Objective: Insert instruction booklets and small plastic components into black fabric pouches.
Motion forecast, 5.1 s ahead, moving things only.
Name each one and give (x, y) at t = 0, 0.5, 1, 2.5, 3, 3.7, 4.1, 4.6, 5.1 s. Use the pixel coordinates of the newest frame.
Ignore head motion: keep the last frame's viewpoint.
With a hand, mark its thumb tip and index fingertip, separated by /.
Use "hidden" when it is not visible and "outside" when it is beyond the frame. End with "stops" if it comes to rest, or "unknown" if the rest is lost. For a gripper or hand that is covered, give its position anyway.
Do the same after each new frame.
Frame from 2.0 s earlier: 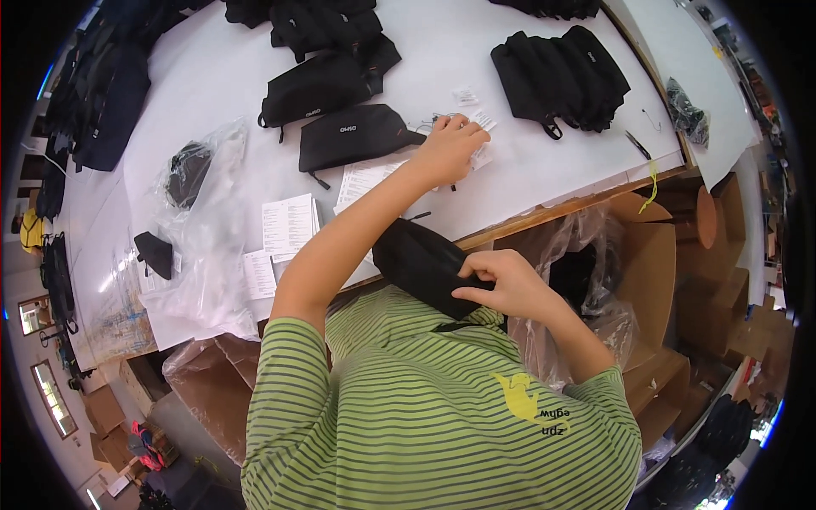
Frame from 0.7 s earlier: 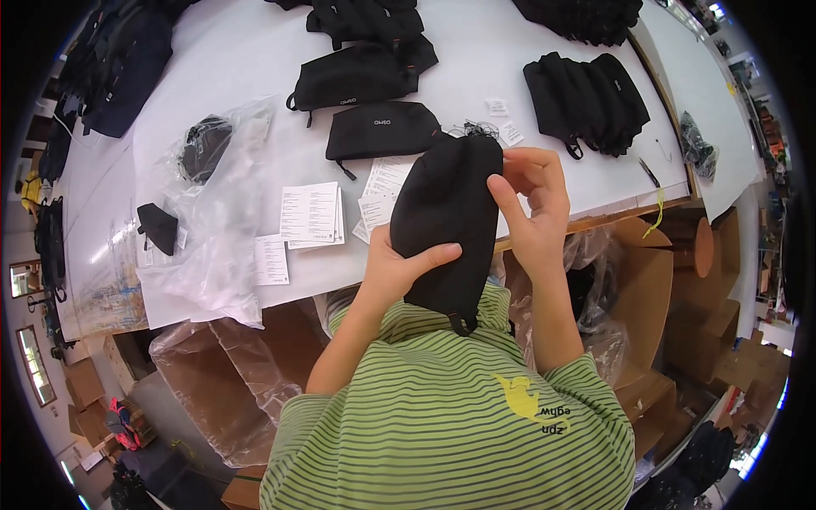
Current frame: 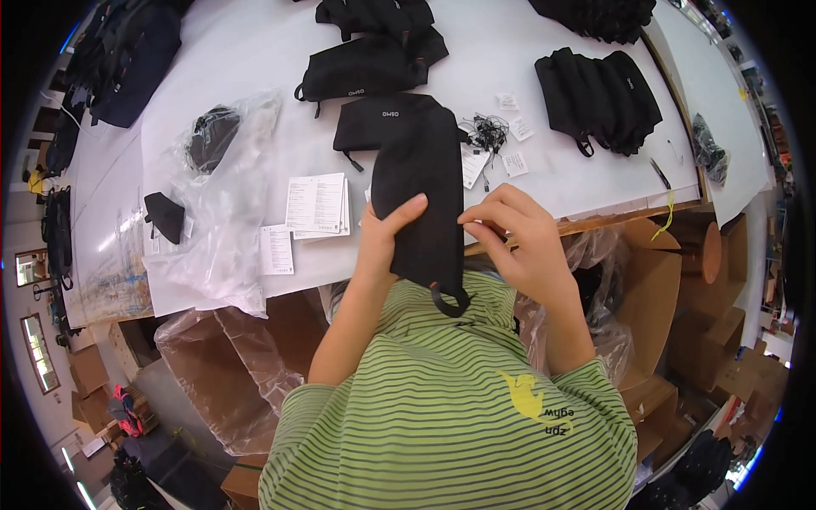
left hand: (426, 200)/(424, 185) (415, 184)/(419, 177) (425, 202)/(425, 188) outside outside outside outside (360, 509)/outside (364, 496)/outside
right hand: (481, 216)/(479, 211) (460, 255)/(461, 244) (483, 191)/(483, 185) (667, 197)/(672, 198) (642, 184)/(654, 184) (633, 186)/(651, 183) (624, 200)/(656, 211) (618, 203)/(659, 215) (618, 203)/(662, 211)

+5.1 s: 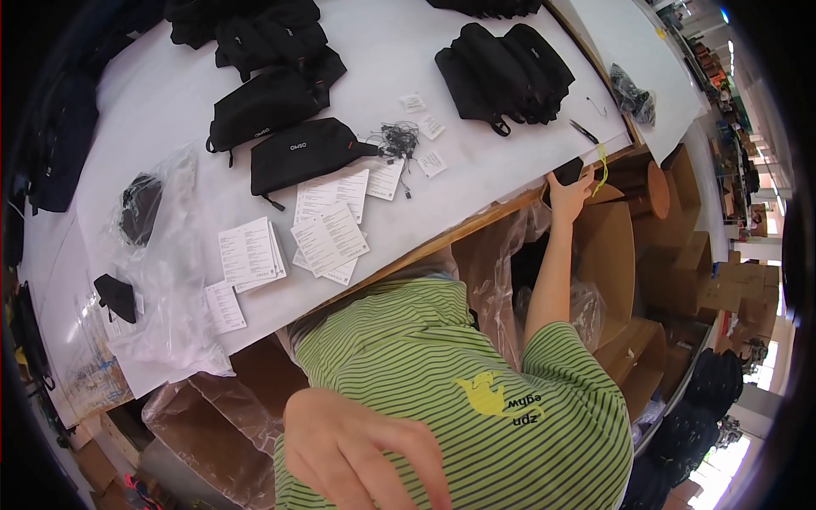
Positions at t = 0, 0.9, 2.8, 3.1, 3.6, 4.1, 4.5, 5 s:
instruction booklet tag with black cover: hidden hidden (235, 247) (283, 249) (322, 252) (354, 254) (353, 257) (367, 282)
black tag string with plastic lock: hidden hidden (430, 108) (427, 106) (401, 166) (377, 226) (372, 232) (379, 258)
left hand: outside outside (238, 245)/(226, 240) (277, 249)/(256, 233) (339, 244)/(325, 227) (367, 253)/(357, 242) (364, 260)/(357, 249) (368, 259)/(374, 254)
right hand: (548, 173)/(595, 168) (574, 159)/(578, 166) (423, 62)/(427, 47) (454, 73)/(450, 45) (429, 114)/(428, 92) (383, 238)/(381, 210) (378, 239)/(376, 224) (386, 258)/(390, 248)

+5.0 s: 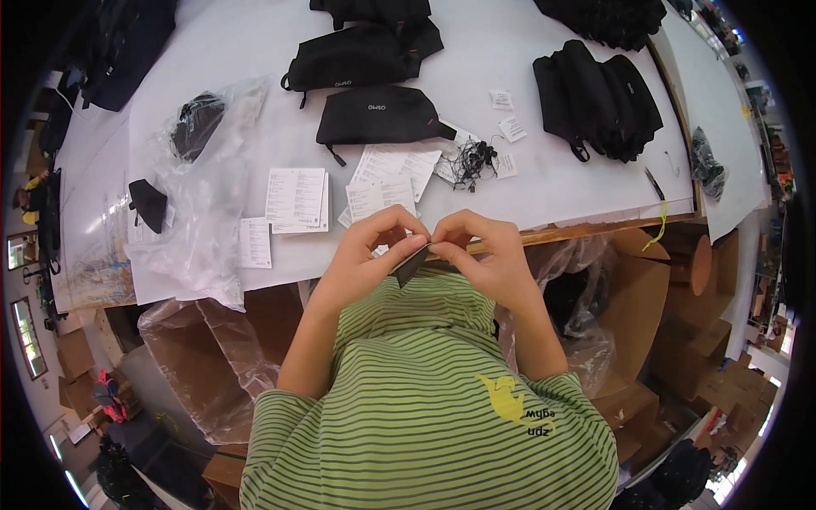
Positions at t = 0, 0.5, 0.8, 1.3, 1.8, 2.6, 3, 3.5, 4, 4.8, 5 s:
black fabric zip pouch: (377, 116) (377, 116) (371, 121) (380, 170) (369, 175) (372, 176) (374, 177) (378, 178) (372, 170) (393, 202) (386, 226)
instruction booklet tag with black cover: (411, 263) (470, 193) (468, 209) (447, 221) (422, 236) (412, 262) (422, 247) (424, 249) (429, 282) (461, 260) (445, 268)
black tag string with plastic lock: (430, 244) (483, 219) (488, 210) (458, 217) (421, 225) (404, 234) (409, 231) (412, 234) hidden hidden hidden
left hand: (418, 241)/(426, 238) (450, 146)/(448, 132) (431, 158)/(432, 142) (393, 235)/(388, 225) (386, 234)/(388, 227) (398, 243)/(396, 239) (401, 243)/(392, 244) (404, 248)/(398, 245) (431, 277)/(430, 269) (390, 220)/(395, 197) (379, 242)/(392, 226)
right hand: (437, 245)/(444, 236) (485, 213)/(482, 216) (488, 222)/(484, 225) (409, 236)/(409, 229) (461, 229)/(467, 213) (406, 239)/(407, 234) (417, 224)/(413, 222) (416, 231)/(415, 229) (374, 210)/(381, 178) (440, 199)/(437, 187) (432, 222)/(431, 210)

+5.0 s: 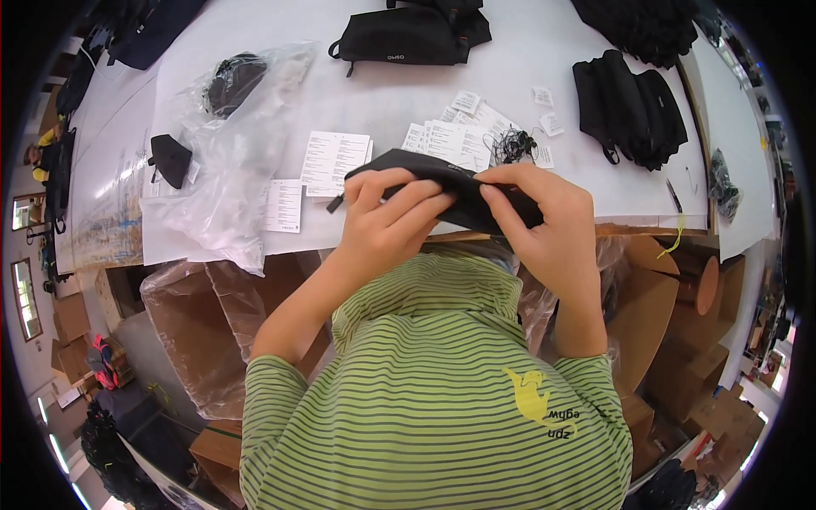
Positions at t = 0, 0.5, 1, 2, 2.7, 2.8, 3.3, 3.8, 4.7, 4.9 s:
black fabric zip pouch: (446, 189) (424, 206) (399, 218) (435, 247) (454, 241) (471, 237) (458, 249) (510, 196) (456, 135) (449, 137)
instruction booklet tag with black cover: (490, 243) (450, 260) (513, 253) (539, 161) (510, 168) (469, 192) hidden hidden hidden hidden
black tag string with plastic lock: hidden hidden (465, 213) (530, 216) hidden hidden hidden hidden hidden hidden
small white sachet: (465, 102) (465, 102) (465, 102) (465, 102) (465, 102) (465, 102) (465, 102) (503, 121) hidden hidden
left hand: (426, 210)/(445, 193) (411, 247)/(398, 233) (383, 245)/(366, 237) (416, 272)/(414, 259) (435, 259)/(435, 243) (448, 253)/(449, 234) (484, 156)/(479, 146) (518, 138)/(524, 128) (472, 159)/(455, 134) (455, 151)/(449, 132)
right hand: (491, 190)/(491, 179) (468, 272)/(466, 211) (517, 234)/(491, 226) (538, 168)/(531, 173) (542, 150)/(532, 172) (495, 187)/(500, 197) (479, 285)/(492, 274) (525, 237)/(539, 228) (517, 179)/(516, 149) (493, 211)/(493, 165)

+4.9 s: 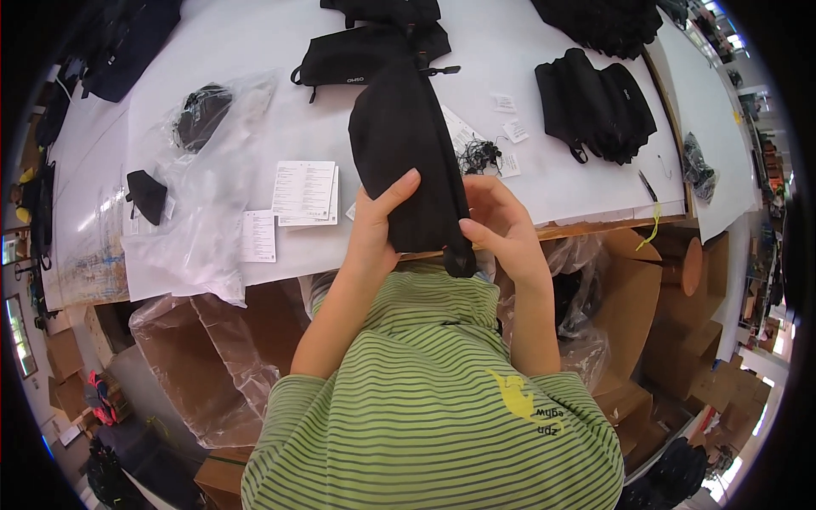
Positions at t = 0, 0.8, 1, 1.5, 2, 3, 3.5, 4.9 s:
black fabric zip pouch: (408, 159) (416, 175) (424, 186) (441, 193) (424, 179) (418, 175) (448, 199) (424, 185)
left hand: (414, 173)/(409, 152) (420, 184)/(420, 167) (429, 196)/(425, 177) (451, 206)/(441, 185) (427, 178)/(430, 166) (417, 164)/(423, 161) (449, 211)/(441, 186) (421, 187)/(424, 178)
right hand: (457, 228)/(453, 182) (446, 246)/(457, 187) (471, 219)/(492, 162) (492, 165)/(498, 160) (462, 221)/(466, 214) (453, 240)/(455, 231) (523, 136)/(526, 135) (440, 280)/(442, 270)

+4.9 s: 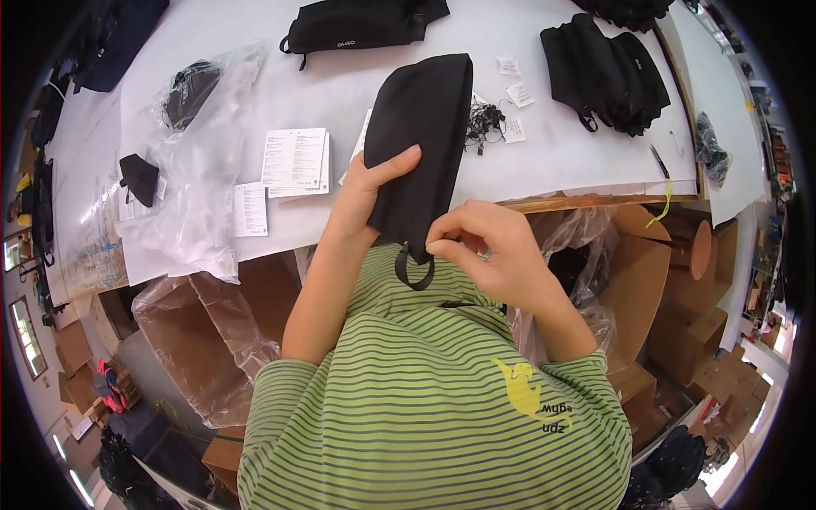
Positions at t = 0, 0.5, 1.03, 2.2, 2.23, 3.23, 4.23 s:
black fabric zip pouch: (418, 147) (392, 138) (387, 141) (371, 143) (382, 149) (387, 153) (398, 177)
left hand: (416, 149)/(421, 141) (396, 132)/(405, 127) (384, 134)/(387, 125) (373, 138)/(380, 128) (385, 154)/(390, 139) (382, 149)/(399, 136) (395, 172)/(403, 153)
right hand: (436, 249)/(438, 239) (435, 226)/(439, 217) (431, 216)/(437, 209) (420, 217)/(423, 210) (426, 204)/(429, 197) (414, 213)/(418, 205) (483, 133)/(488, 123)

